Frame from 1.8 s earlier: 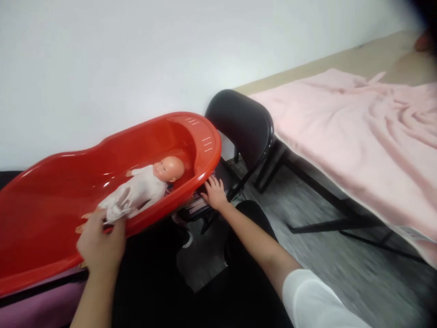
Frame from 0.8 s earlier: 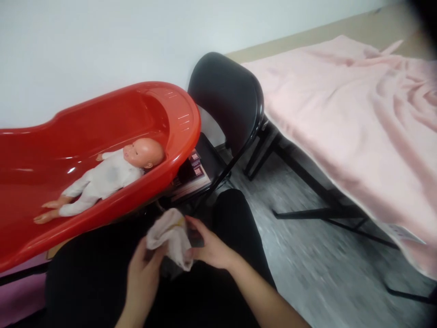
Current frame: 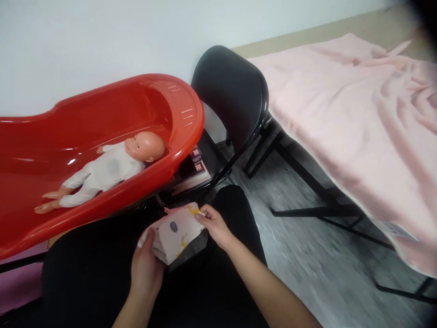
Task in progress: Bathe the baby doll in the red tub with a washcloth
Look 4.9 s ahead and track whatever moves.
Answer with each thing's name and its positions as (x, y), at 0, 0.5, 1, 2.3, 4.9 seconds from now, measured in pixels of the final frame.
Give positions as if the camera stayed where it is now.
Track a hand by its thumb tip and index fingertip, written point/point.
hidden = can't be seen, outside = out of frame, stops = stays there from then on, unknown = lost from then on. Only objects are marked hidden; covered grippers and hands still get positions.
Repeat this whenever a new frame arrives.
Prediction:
white patterned washcloth: (176, 232) (202, 228) (182, 234) (166, 241) hidden
left hand: (161, 228)/(163, 223) (186, 231)/(191, 227) (169, 235)/(167, 225) (134, 258)/(133, 244) (121, 182)/(131, 161)
right hand: (196, 218)/(202, 222) (207, 210)/(208, 217) (194, 219)/(196, 207) (190, 232)/(191, 210) unknown

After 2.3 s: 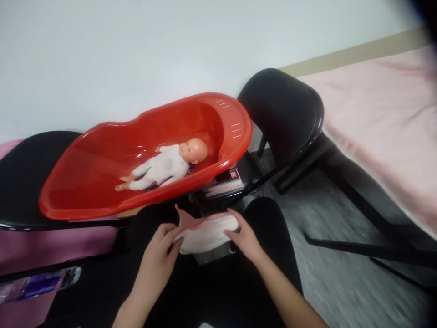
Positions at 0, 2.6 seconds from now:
left hand: (185, 238)/(184, 227) (169, 176)/(178, 160)

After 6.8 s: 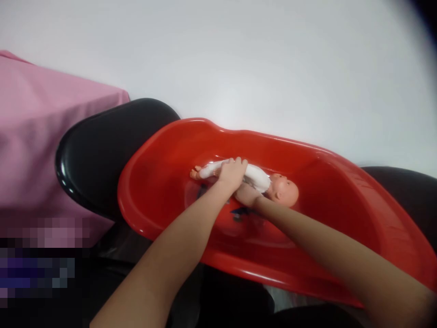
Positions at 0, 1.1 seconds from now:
white patterned washcloth: (239, 194) (249, 195)
right hand: (237, 196)/(232, 193) (252, 204)/(247, 201)

